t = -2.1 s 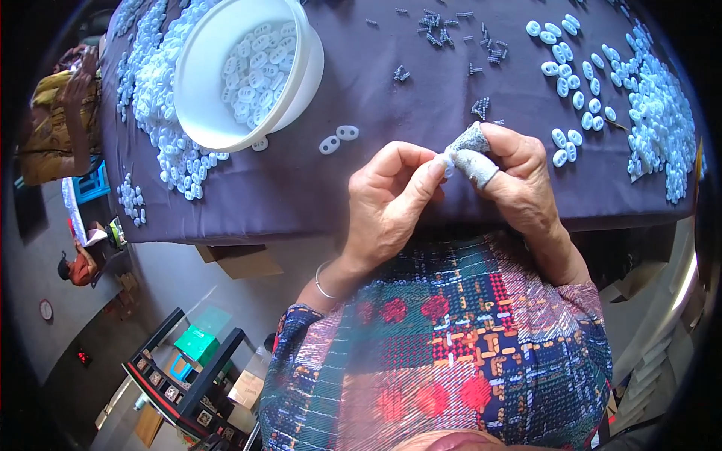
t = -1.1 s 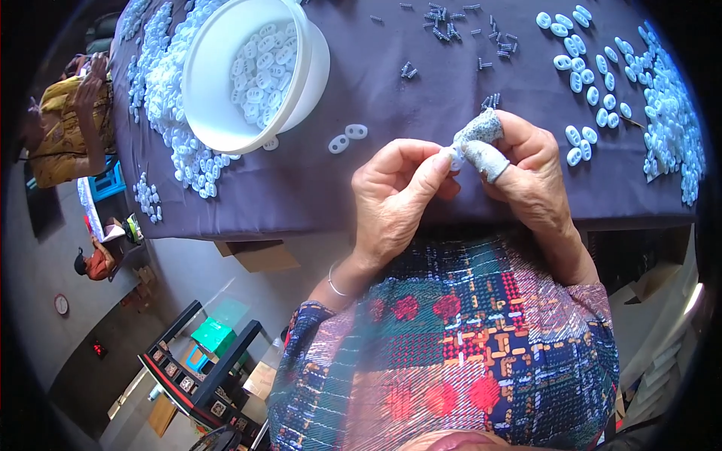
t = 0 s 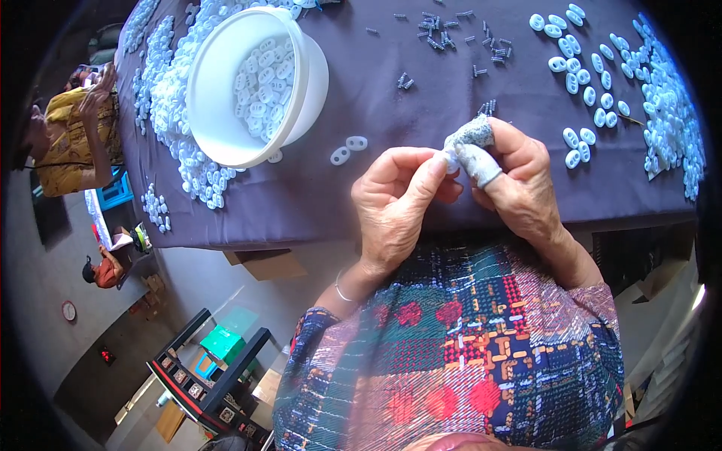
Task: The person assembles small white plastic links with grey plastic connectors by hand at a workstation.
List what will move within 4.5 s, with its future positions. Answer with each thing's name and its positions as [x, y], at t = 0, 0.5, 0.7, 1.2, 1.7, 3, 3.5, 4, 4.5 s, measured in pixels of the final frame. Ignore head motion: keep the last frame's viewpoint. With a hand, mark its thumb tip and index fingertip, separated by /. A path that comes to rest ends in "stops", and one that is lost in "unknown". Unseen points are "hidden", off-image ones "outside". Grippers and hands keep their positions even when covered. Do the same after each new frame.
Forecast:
white oval two-hole plastic link: [449, 162] [455, 164] [459, 167] [462, 172] [454, 174] [435, 175] [432, 170] [450, 176] [454, 175]
left hand: [437, 163]/[438, 155] [437, 161]/[445, 158] [439, 164]/[448, 165] [451, 174]/[450, 175] [445, 174]/[447, 178] [420, 182]/[419, 192] [416, 178]/[415, 188] [445, 176]/[447, 181] [448, 178]/[445, 182]
right hand: [461, 156]/[457, 149] [464, 177]/[467, 143] [463, 184]/[468, 147] [467, 189]/[474, 164] [455, 189]/[471, 175] [439, 192]/[454, 182] [434, 194]/[447, 188] [458, 188]/[465, 178] [458, 185]/[463, 172]

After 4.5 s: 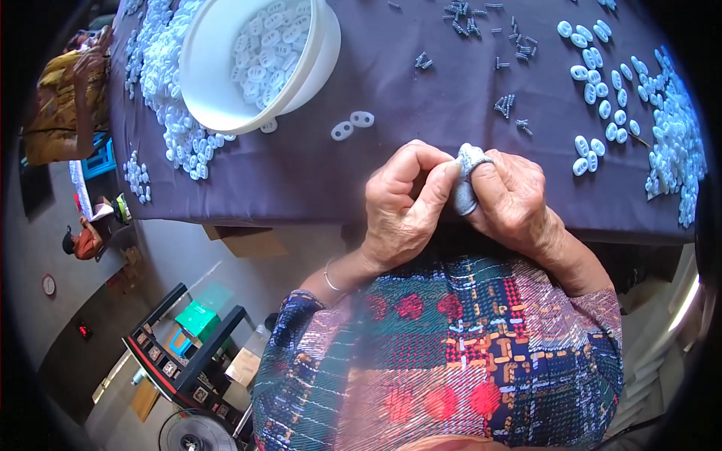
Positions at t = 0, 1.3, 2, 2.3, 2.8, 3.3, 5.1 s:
white oval two-hole plastic link: [461, 165] [461, 165] [441, 112] [445, 97] stops
white oval two-hole plastic link: [581, 145] [581, 145] [581, 145] [581, 145] [581, 145] [581, 145] [460, 160]
left hand: [454, 167]/[450, 170] [454, 169]/[455, 165] [439, 116]/[429, 114] [462, 142]/[458, 127] [451, 173]/[446, 167] [476, 168]/[479, 151] [453, 158]/[454, 148]
right hand: [462, 176]/[470, 163] [474, 167]/[471, 167] [501, 118]/[494, 120] [491, 124]/[484, 125] [474, 170]/[467, 168] [607, 160]/[605, 123] [489, 165]/[490, 161]

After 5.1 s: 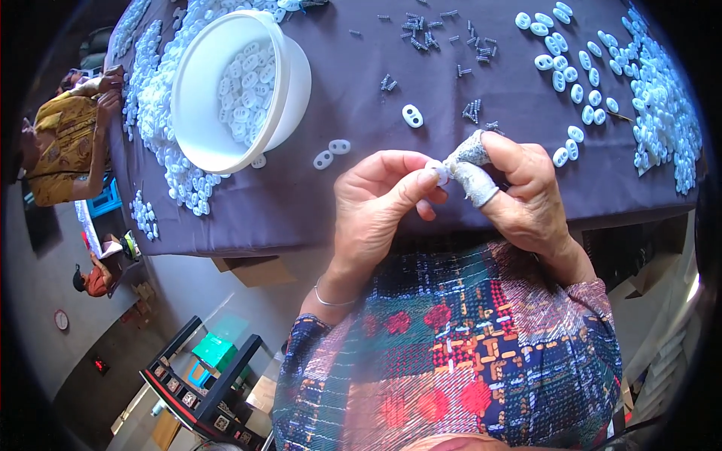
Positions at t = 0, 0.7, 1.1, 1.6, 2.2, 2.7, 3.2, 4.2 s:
right hand: [464, 172]/[464, 167] [455, 174]/[455, 173] [461, 173]/[460, 169] [464, 182]/[463, 170] [462, 177]/[459, 173] [458, 167]/[454, 165] [466, 170]/[464, 168] [444, 193]/[458, 164]

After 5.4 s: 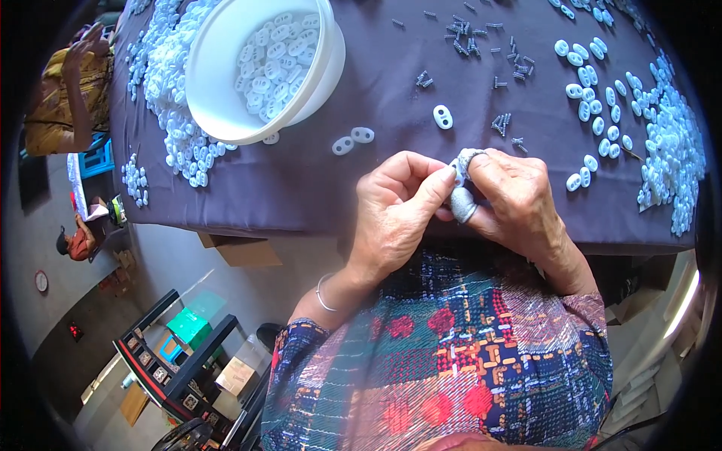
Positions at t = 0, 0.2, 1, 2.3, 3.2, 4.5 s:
white oval two-hole plastic link: [458, 170] [457, 173] [452, 177] [455, 177] [441, 159] [591, 100]
right hand: [458, 190]/[475, 177] [457, 193]/[471, 179] [457, 197]/[468, 185] [457, 198]/[463, 187] [449, 195]/[452, 163] [586, 129]/[593, 109]

